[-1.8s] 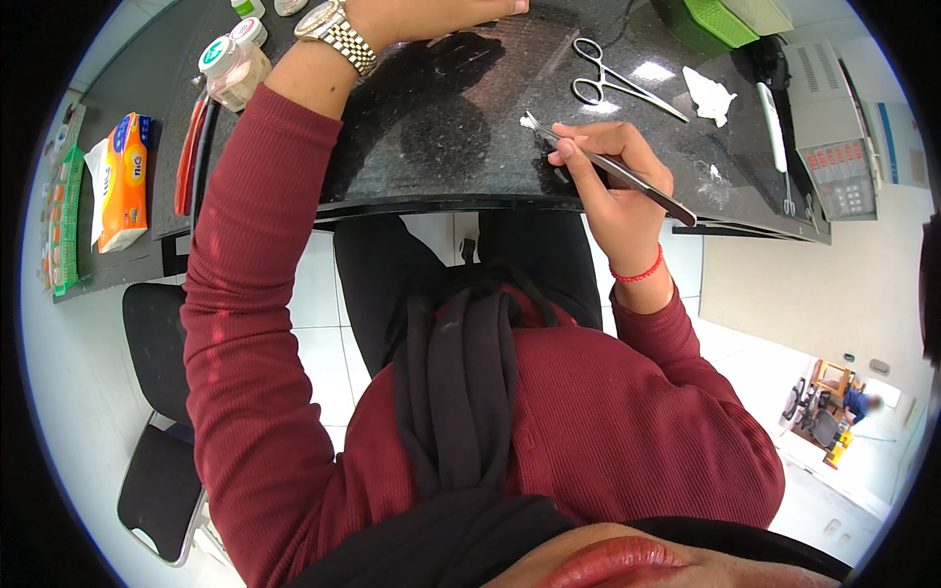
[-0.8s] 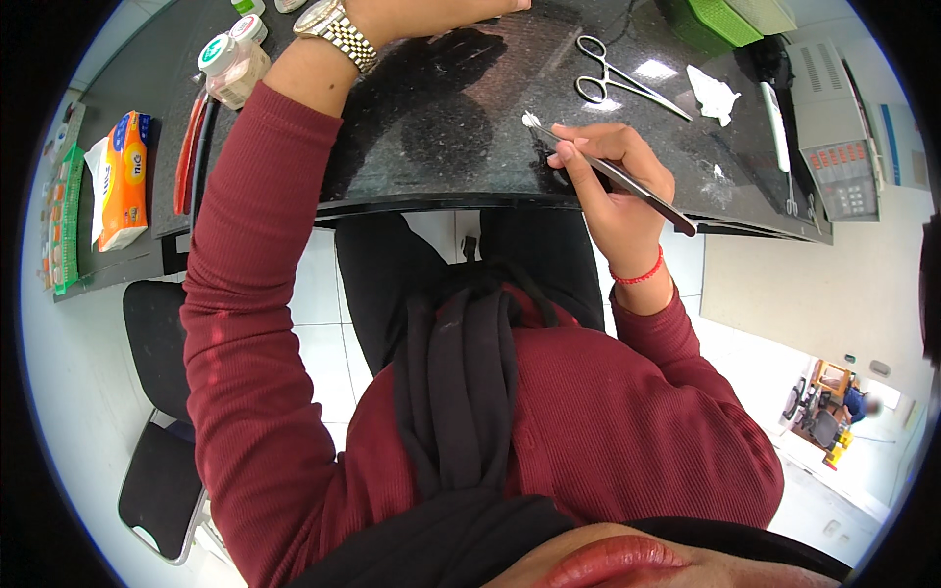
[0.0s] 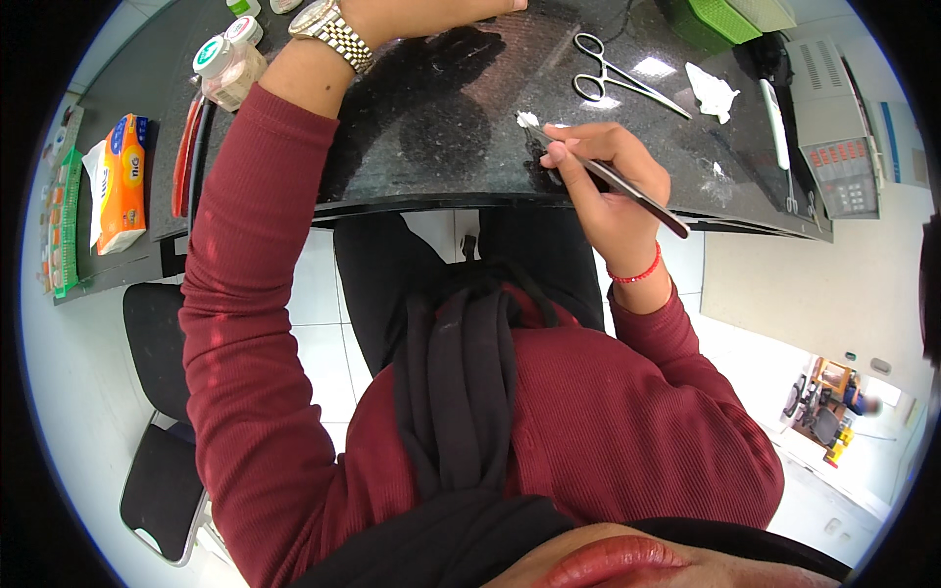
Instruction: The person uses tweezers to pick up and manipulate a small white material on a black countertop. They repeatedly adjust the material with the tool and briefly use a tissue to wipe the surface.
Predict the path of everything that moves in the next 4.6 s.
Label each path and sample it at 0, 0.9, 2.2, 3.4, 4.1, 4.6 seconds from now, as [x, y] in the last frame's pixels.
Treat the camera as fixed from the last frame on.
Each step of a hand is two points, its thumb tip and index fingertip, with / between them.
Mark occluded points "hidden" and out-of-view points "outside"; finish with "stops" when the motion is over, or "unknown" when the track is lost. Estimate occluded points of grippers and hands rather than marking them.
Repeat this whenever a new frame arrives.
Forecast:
metal tweezers: [610, 176] [616, 177] [596, 177] [749, 231] [727, 233] [731, 235]
right hand: [560, 149]/[568, 153] [563, 147]/[572, 153] [558, 145]/[569, 153] [738, 209]/[738, 209] [717, 200]/[724, 205] [723, 203]/[729, 207]

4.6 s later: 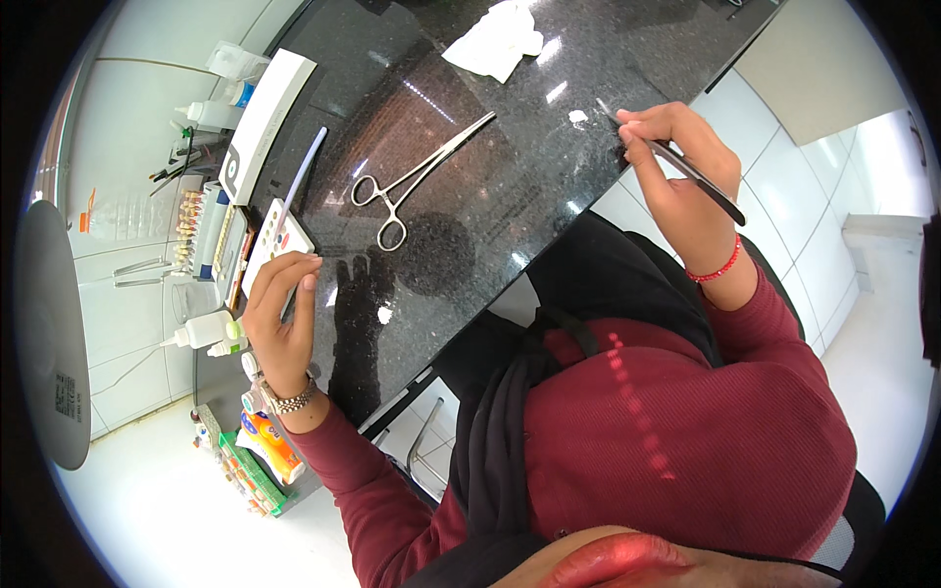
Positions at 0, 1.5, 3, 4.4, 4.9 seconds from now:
metal tweezers: [673, 159] [646, 167] [675, 153] [641, 159] [651, 141]
right hand: [632, 133]/[640, 132] [599, 144]/[607, 143] [644, 135]/[647, 135] [592, 162]/[603, 160] [590, 150]/[601, 149]

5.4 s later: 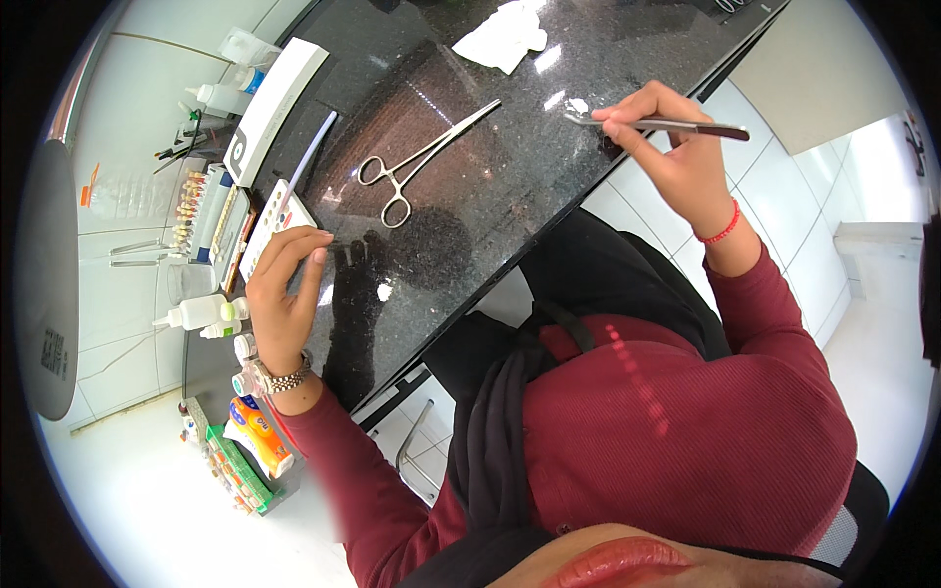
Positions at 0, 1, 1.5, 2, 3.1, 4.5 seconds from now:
metal tweezers: [659, 125] [669, 112] [667, 127] [659, 120] [660, 154] [669, 114]
right hand: [608, 134]/[615, 133] [628, 135]/[632, 131] [624, 144]/[630, 141] [610, 129]/[616, 128] [620, 158]/[625, 154] [624, 129]/[629, 125]

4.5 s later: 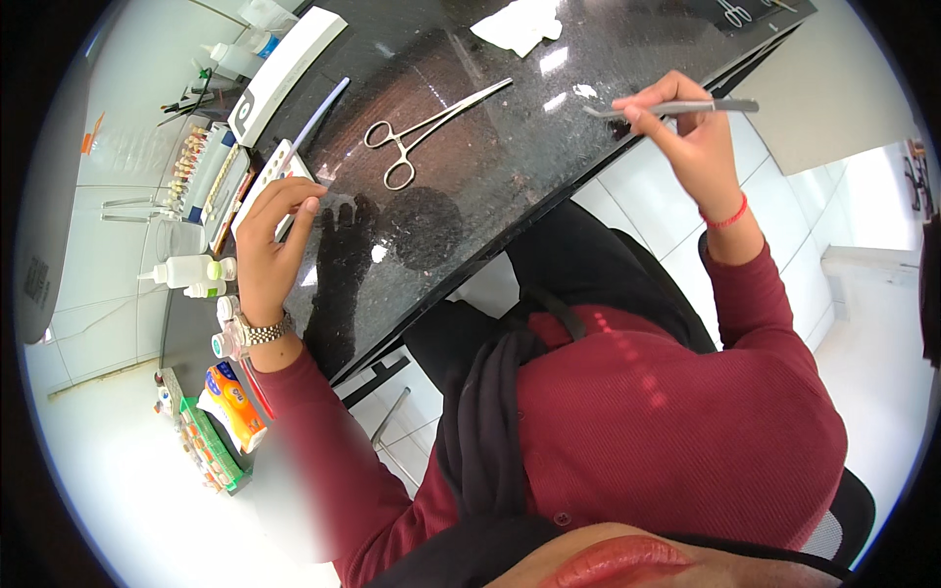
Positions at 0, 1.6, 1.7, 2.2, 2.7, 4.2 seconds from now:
metal tweezers: [670, 107] [656, 102] [664, 81] [646, 43] [649, 39] [630, 15]
right hand: [627, 117]/[632, 115] [611, 91]/[618, 91] [623, 74]/[634, 66] [615, 62]/[624, 52] [620, 57]/[629, 49] [602, 36]/[598, 29]

